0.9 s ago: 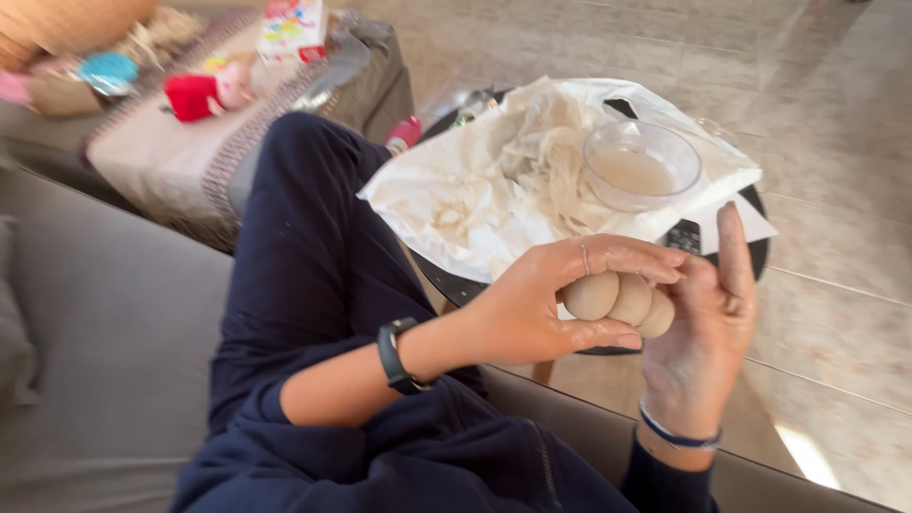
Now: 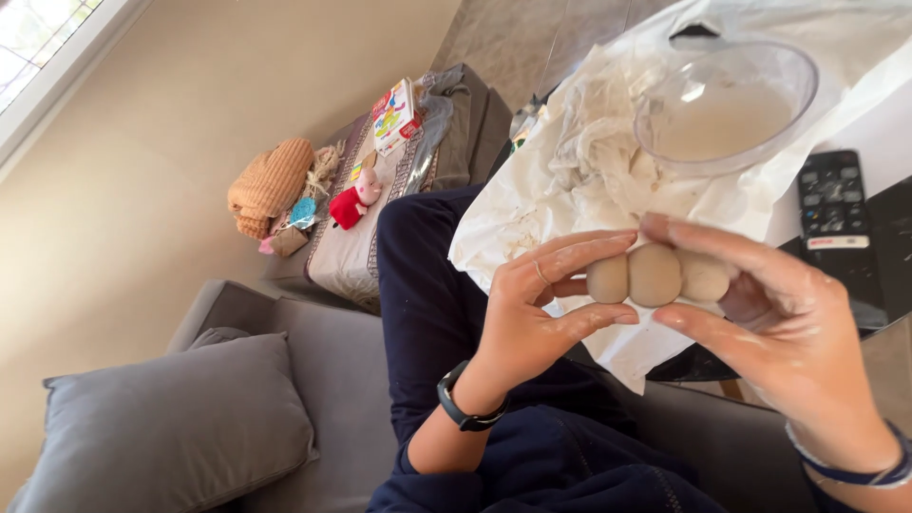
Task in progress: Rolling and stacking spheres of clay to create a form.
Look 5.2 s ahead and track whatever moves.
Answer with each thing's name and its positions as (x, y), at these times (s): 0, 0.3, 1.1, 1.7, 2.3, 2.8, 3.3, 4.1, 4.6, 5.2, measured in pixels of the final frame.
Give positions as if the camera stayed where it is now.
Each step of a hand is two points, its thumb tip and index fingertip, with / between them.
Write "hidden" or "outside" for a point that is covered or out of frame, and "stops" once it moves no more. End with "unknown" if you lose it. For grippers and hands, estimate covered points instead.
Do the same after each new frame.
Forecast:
stack of three clay balls: (656, 275) (669, 279) (648, 298) (677, 304) (675, 319) (654, 302) (669, 284) (662, 225) (633, 239) (621, 257)
left hand: (638, 316)/(633, 239) (648, 323)/(638, 270) (511, 276)/(576, 218) (628, 357)/(613, 308) (633, 363)/(614, 325) (616, 329)/(602, 260) (622, 336)/(603, 273) (677, 317)/(600, 184) (674, 304)/(551, 201) (662, 308)/(548, 199)
right hand: (669, 311)/(672, 227) (678, 331)/(674, 221) (672, 342)/(652, 269) (720, 347)/(711, 265) (677, 342)/(698, 271) (654, 333)/(680, 277) (703, 315)/(713, 231) (725, 204)/(654, 174) (704, 241)/(644, 191) (710, 263)/(649, 216)

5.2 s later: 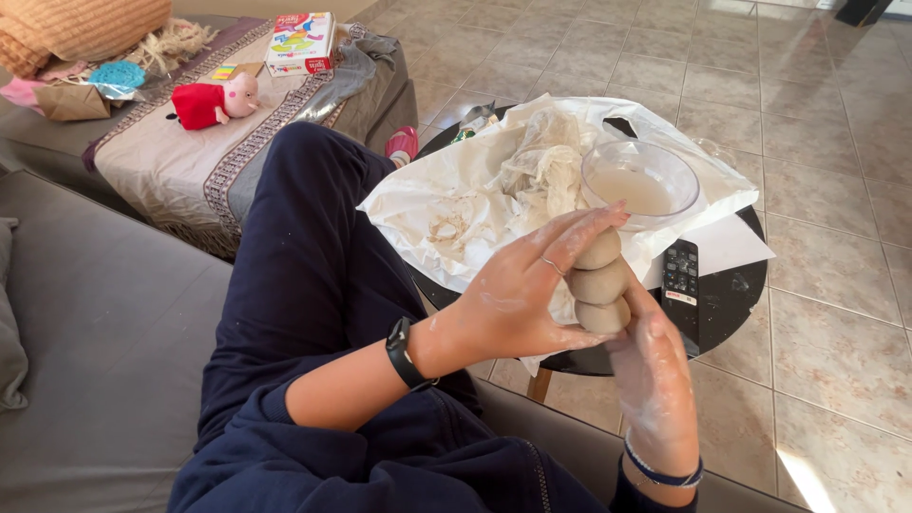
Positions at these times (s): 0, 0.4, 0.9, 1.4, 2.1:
stack of three clay balls: (598, 281) (584, 264) (599, 285) (598, 293) (599, 313)
left hand: (609, 333)/(612, 206) (601, 311)/(592, 188) (602, 307)/(613, 217) (592, 270)/(613, 228) (599, 330)/(624, 246)
right hand: (660, 316)/(608, 262) (708, 356)/(648, 293) (627, 375)/(610, 307) (634, 374)/(612, 312) (679, 351)/(633, 310)

